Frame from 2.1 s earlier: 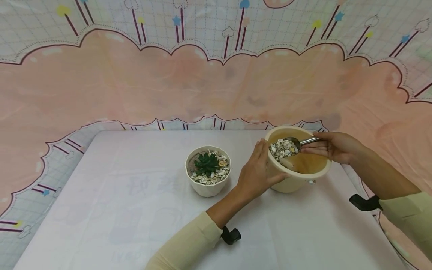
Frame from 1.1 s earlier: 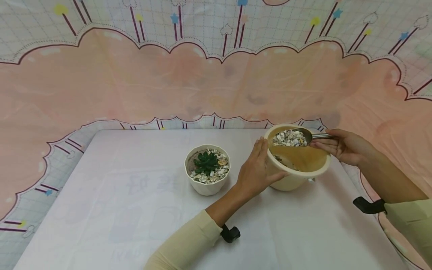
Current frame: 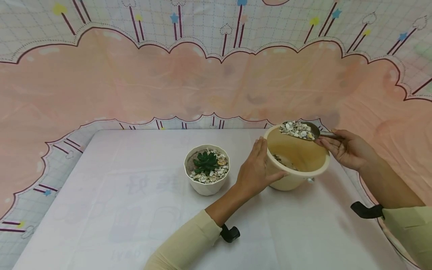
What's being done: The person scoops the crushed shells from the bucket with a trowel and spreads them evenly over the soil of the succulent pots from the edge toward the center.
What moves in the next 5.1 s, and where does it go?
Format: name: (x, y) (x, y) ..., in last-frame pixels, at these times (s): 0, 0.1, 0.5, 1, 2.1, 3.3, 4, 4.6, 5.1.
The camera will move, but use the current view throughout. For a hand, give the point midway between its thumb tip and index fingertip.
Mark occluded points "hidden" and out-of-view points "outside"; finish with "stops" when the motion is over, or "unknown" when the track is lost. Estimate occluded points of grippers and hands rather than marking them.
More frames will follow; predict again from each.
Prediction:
metal trowel scoop: (310, 132) (309, 132) (308, 132) (302, 130) (283, 130) (255, 134) (249, 138) (246, 140) (245, 141)
right hand: (324, 131) (324, 132) (321, 131) (318, 128) (299, 125) (272, 125) (263, 129) (260, 129) (258, 130)

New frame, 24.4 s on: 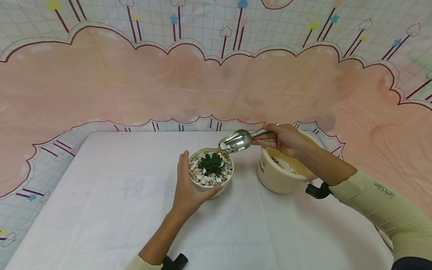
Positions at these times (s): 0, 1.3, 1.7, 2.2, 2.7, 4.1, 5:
metal trowel scoop: (243, 139) (243, 137) (243, 138) (241, 137) (238, 137) (253, 121) (303, 147)
right hand: (255, 128) (255, 128) (254, 128) (254, 126) (250, 126) (270, 117) (303, 123)

